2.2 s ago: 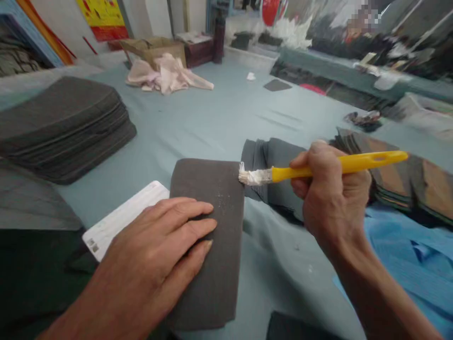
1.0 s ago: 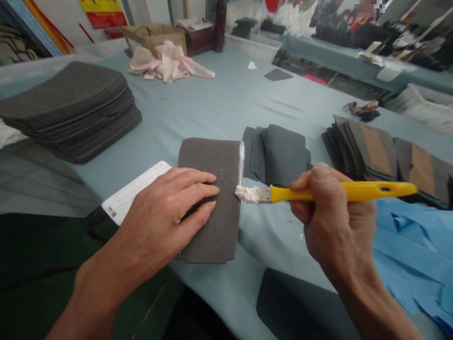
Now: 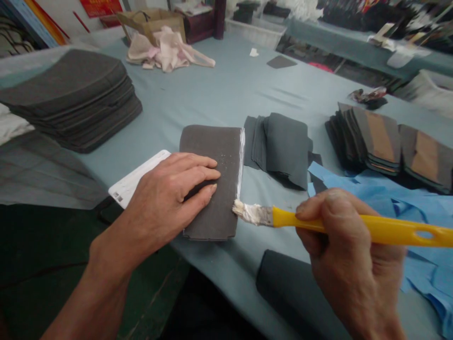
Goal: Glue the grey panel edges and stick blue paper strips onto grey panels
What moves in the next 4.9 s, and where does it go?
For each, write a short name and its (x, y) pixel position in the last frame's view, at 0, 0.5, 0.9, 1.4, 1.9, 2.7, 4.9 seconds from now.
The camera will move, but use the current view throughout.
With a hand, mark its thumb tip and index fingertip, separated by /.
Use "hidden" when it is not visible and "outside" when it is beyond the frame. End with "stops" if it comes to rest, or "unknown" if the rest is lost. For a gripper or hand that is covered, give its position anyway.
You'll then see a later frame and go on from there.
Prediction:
yellow-handled glue brush: (340, 225) (338, 259) (340, 254) (308, 215) (282, 181) (207, 153) (274, 195)
left hand: (214, 186)/(220, 178) (215, 185)/(221, 179) (214, 186)/(221, 180) (216, 191)/(223, 179) (269, 246)/(253, 202) (263, 239)/(255, 206) (190, 169)/(219, 168)
right hand: (313, 184)/(299, 225) (340, 222)/(303, 260) (324, 211)/(304, 252) unknown

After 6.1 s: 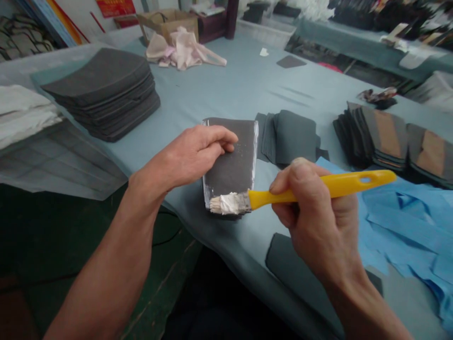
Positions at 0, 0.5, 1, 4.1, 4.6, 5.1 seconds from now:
yellow-handled glue brush: (301, 193) (364, 204) (403, 233) hidden (387, 269) (391, 275)
left hand: (218, 149)/(238, 148) (233, 161)/(241, 156) (235, 215)/(241, 180) (231, 209)/(236, 192) (244, 219)/(240, 185) (246, 191)/(239, 174)
right hand: (289, 157)/(271, 197) (363, 165)/(342, 197) (396, 207)/(367, 226) unknown

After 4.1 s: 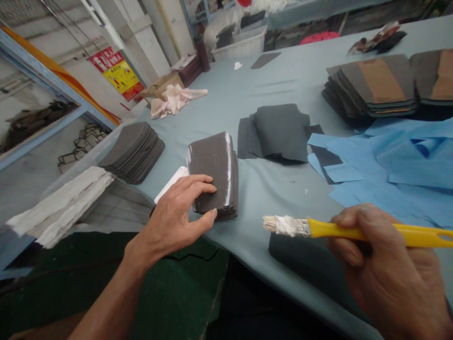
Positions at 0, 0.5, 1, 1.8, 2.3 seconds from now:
yellow-handled glue brush: hidden (355, 228) (367, 234) (387, 244) (399, 248)
left hand: (211, 208)/(215, 194) (226, 214)/(218, 188) (226, 191)/(219, 179) (223, 186)/(218, 175) (220, 184)/(218, 177)

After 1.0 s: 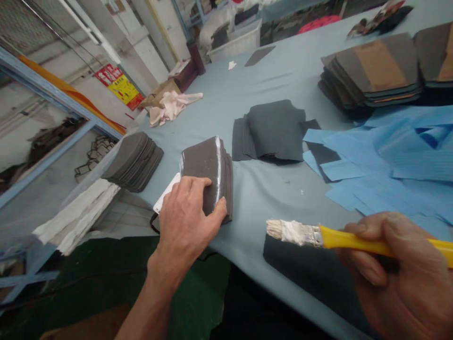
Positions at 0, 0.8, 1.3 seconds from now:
yellow-handled glue brush: (354, 243) (377, 253) (387, 258)

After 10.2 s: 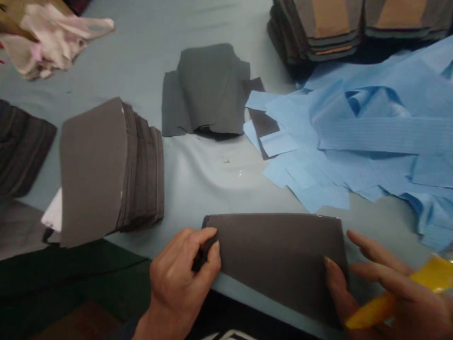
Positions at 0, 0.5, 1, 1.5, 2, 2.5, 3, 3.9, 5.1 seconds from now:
yellow-handled glue brush: (414, 286) (385, 266) (381, 264) (380, 265) (372, 280) (283, 242) (356, 250) (341, 282) (306, 327)
left hand: (213, 240)/(218, 234) (210, 242)/(214, 235) (235, 255)/(244, 239) (270, 259)/(256, 214) (255, 255)/(247, 212) (246, 250)/(245, 213) (250, 249)/(248, 210) (248, 248)/(247, 212) (300, 324)/(287, 268)
right hand: (328, 259)/(352, 261) (320, 264)/(323, 265) (317, 257)/(322, 266) (318, 256)/(323, 266) (307, 265)/(305, 276) (264, 249)/(256, 243) (307, 258)/(315, 246) (315, 276)/(302, 274) (322, 317)/(289, 316)

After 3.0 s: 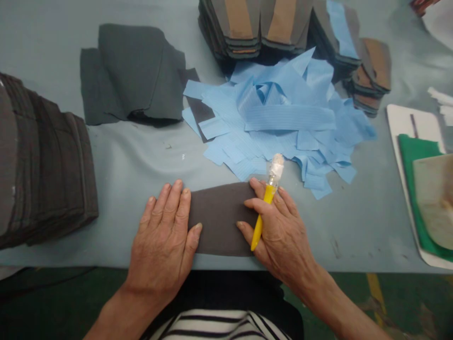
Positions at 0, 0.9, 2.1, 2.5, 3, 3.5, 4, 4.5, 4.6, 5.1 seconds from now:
yellow-handled glue brush: (267, 201) (256, 223) (219, 252) (193, 236) (192, 224) (212, 222) (193, 221) (189, 217) (194, 219) (317, 200)
left hand: (195, 224)/(190, 190) (194, 224)/(189, 192) (238, 268)/(226, 229) (241, 266)/(228, 226) (234, 262)/(226, 225) (239, 267)/(225, 228) (238, 265)/(224, 225) (236, 265)/(224, 227) (237, 266)/(224, 227) (229, 258)/(222, 225)
right hand: (241, 218)/(244, 206) (241, 226)/(233, 228) (225, 238)/(212, 253) (175, 223)/(185, 240) (169, 211)/(182, 223) (205, 203)/(202, 228) (171, 202)/(182, 223) (175, 196)/(182, 220) (180, 193)/(186, 218) (328, 172)/(311, 199)

